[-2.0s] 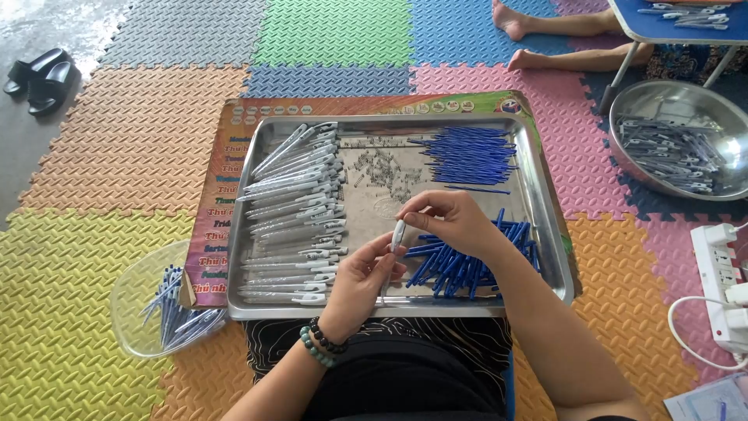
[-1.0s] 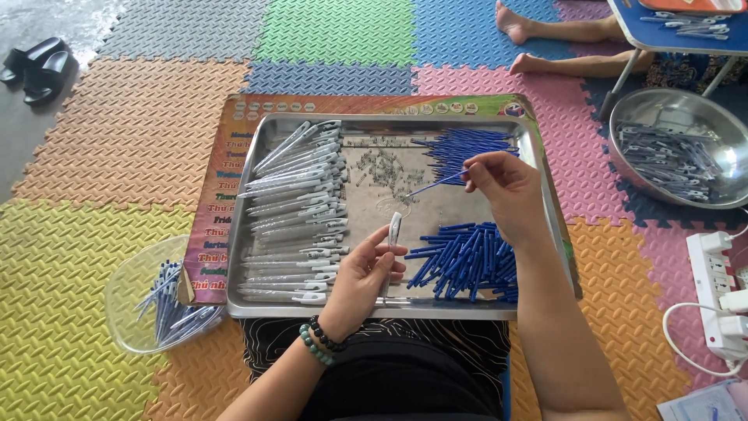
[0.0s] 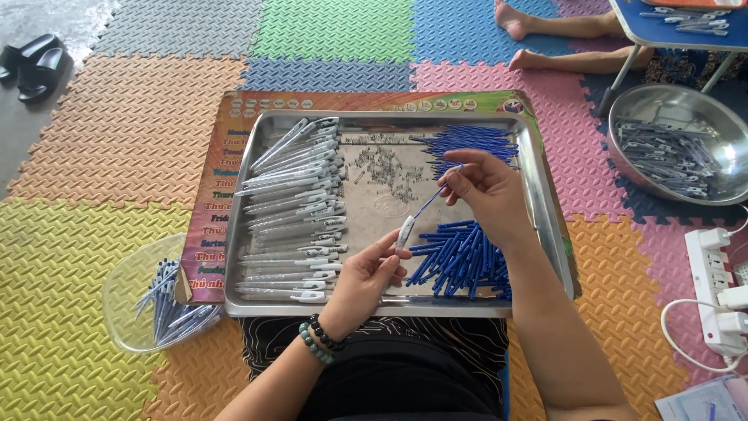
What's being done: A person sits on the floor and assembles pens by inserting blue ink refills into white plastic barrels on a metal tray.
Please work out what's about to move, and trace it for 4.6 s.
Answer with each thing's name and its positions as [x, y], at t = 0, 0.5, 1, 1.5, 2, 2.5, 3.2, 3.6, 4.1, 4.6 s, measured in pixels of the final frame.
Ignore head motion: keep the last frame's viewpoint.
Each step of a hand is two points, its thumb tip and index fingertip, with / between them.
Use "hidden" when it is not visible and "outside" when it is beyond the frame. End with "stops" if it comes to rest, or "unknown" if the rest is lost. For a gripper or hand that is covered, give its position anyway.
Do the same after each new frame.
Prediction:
blue ink refill: [434, 195] [415, 217] hidden hidden hidden hidden hidden hidden hidden hidden
blue pen plunger: hidden hidden hidden [456, 223] [433, 200] [431, 203] [428, 201] [423, 208] [418, 215] [415, 213]
left hand: [394, 259]/[399, 228] [395, 258]/[401, 228] [383, 249]/[386, 219] [387, 251]/[389, 222] [391, 256]/[397, 229] stops
right hand: [451, 175]/[449, 156] [433, 194]/[423, 190] [443, 214]/[437, 207] [456, 223]/[459, 219] [439, 195]/[435, 192] [432, 199]/[430, 185] [433, 200]/[434, 186] [429, 201]/[431, 191] [421, 207]/[423, 196] [426, 202]/[417, 202]

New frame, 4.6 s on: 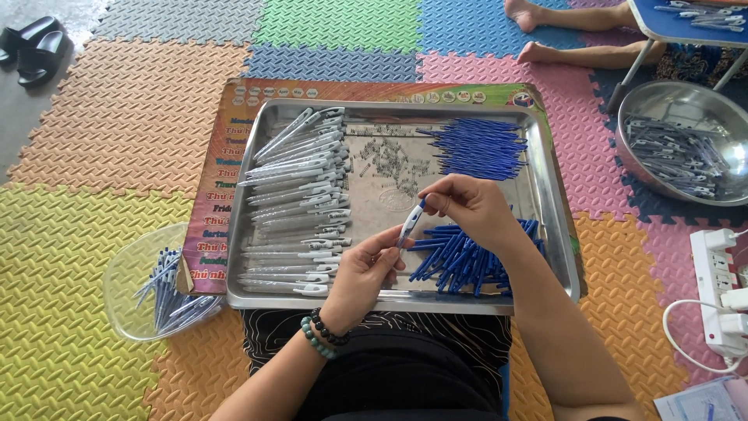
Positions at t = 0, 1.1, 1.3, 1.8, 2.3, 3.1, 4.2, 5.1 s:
white pen barrel: [401, 241] [401, 238] [378, 230] [123, 252] hidden hidden hidden hidden
blue pen plunger: [421, 207] [419, 204] [395, 197] [138, 226] hidden hidden hidden hidden
white pen barrel: hidden hidden hidden hidden hidden [298, 220] [413, 237] [413, 239]
left hand: [395, 249]/[403, 225] [395, 250]/[401, 224] [370, 248]/[373, 213] [113, 267]/[116, 254] [269, 223]/[275, 207] [284, 227]/[287, 217] [406, 255]/[411, 237] [403, 255]/[411, 233]
right hand: [432, 196]/[423, 195] [431, 192]/[419, 180] [456, 169]/[452, 154] [462, 224]/[456, 217] [485, 186]/[486, 179] [483, 189]/[486, 188] [491, 151]/[479, 139] [482, 147]/[480, 147]

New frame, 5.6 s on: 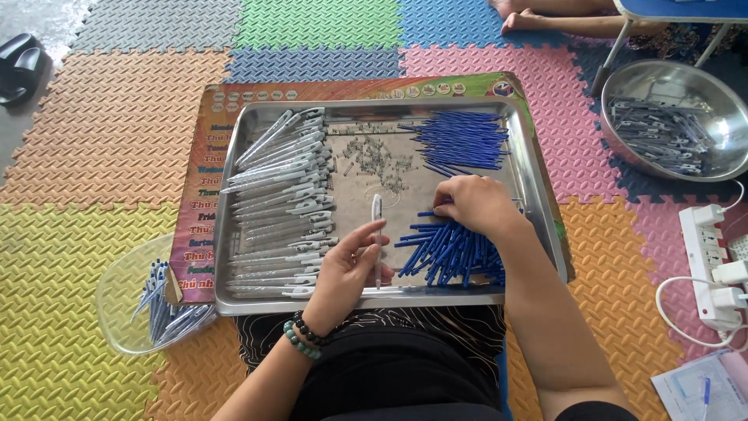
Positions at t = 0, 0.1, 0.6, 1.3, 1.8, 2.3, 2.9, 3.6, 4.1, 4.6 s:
white pen barrel: [378, 240] [380, 242] [393, 242] [395, 241] [406, 249] [404, 247] [383, 237] [393, 242] stops
blue ink refill: [443, 188] [445, 190] [454, 197] [460, 197] [465, 193] [433, 204] hidden hidden hidden hidden
blue pen plunger: [434, 213] [434, 213] [434, 213] [434, 213] [434, 213] [435, 215] [436, 217] [423, 196] [428, 197] [415, 195]
left hand: [372, 245]/[379, 220] [377, 246]/[382, 225] [392, 260]/[391, 223] [392, 260]/[392, 226] [398, 263]/[409, 235] [397, 264]/[405, 233] [384, 252]/[383, 226] [390, 258]/[393, 232] stops
right hand: [443, 205]/[440, 208] [442, 214]/[442, 212] [412, 188]/[413, 182] [479, 143]/[446, 149] [536, 123]/[488, 127] [485, 152]/[406, 180] [432, 209]/[437, 206] [425, 197]/[420, 193] [423, 205]/[419, 191] [421, 192]/[417, 177]

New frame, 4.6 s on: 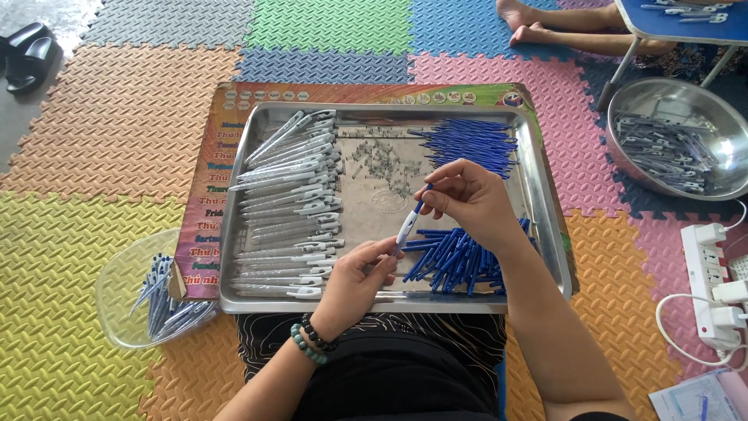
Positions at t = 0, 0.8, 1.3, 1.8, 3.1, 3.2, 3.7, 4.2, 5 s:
blue pen plunger: [422, 199] [413, 210] [413, 212] [413, 210] hidden hidden hidden hidden hidden
white pen barrel: hidden hidden hidden hidden hidden hidden [293, 225] [320, 222] [405, 242]
small metal spring: hidden hidden hidden hidden [411, 194] [412, 194] [423, 176] [446, 158] [422, 195]
left hand: [394, 261]/[398, 235] [393, 260]/[398, 236] [393, 260]/[401, 236] [393, 261]/[399, 237] [239, 232]/[244, 221] [282, 238]/[288, 230] [291, 233]/[292, 222] [321, 227]/[326, 210] [401, 260]/[404, 236]
right hand: [428, 196]/[425, 182] [422, 205]/[416, 202] [422, 206]/[413, 204] [419, 208]/[416, 209] [414, 192]/[415, 188] [416, 191]/[417, 190] [431, 180]/[425, 175] [453, 163]/[454, 155] [431, 194]/[429, 190]

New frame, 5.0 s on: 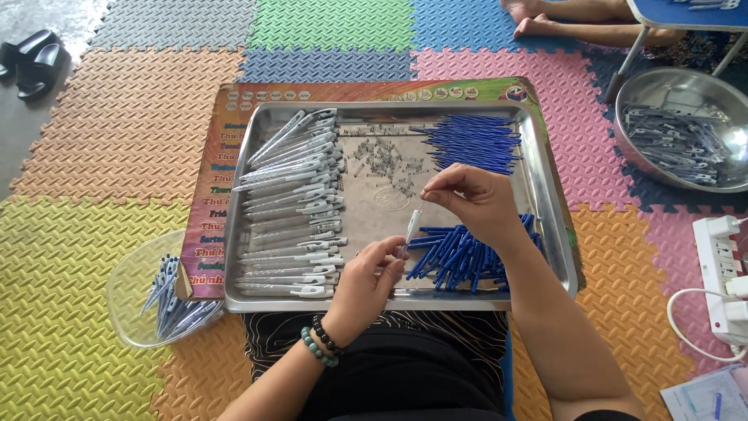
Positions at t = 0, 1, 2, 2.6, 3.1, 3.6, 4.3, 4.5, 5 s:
blue pen plunger: hidden hidden hidden hidden [483, 218] [415, 167] [412, 184] [411, 188] [406, 199]
right hand: [430, 194]/[428, 190] [484, 190]/[483, 187] [479, 148]/[466, 152] [456, 179]/[450, 179] [482, 225]/[486, 228] [414, 172]/[414, 140] [412, 185]/[416, 164] [412, 188]/[414, 170] [412, 188]/[409, 180]

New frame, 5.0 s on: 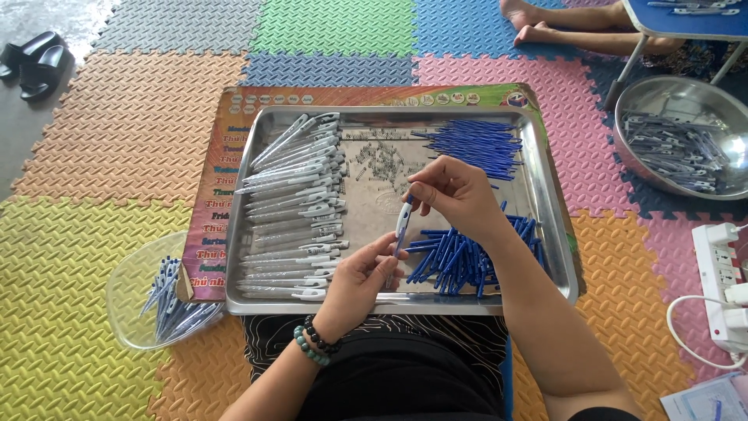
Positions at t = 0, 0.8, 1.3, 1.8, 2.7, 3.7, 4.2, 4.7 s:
white pen barrel: [399, 239] [397, 238] [396, 235] [158, 242] hidden hidden hidden hidden
blue pen plunger: [409, 200] [410, 202] [407, 199] [170, 202] hidden hidden hidden hidden
white pen barrel: hidden hidden hidden hidden [289, 236] [395, 234] [388, 235] [389, 235]
small metal spring: hidden hidden hidden [418, 191] [423, 173] [426, 168] [423, 177] [431, 165]
left hand: [393, 262]/[396, 231] [388, 260]/[394, 233] [388, 262]/[391, 234] [154, 262]/[151, 241] [281, 236]/[292, 232] [390, 261]/[391, 228] [386, 261]/[385, 228] [390, 265]/[387, 234]
right hand: [415, 190]/[412, 181] [413, 196]/[413, 198] [415, 184]/[412, 184] [423, 192]/[423, 189] [426, 176]/[425, 174] [427, 165]/[433, 175] [427, 168]/[432, 173] [433, 163]/[434, 170]

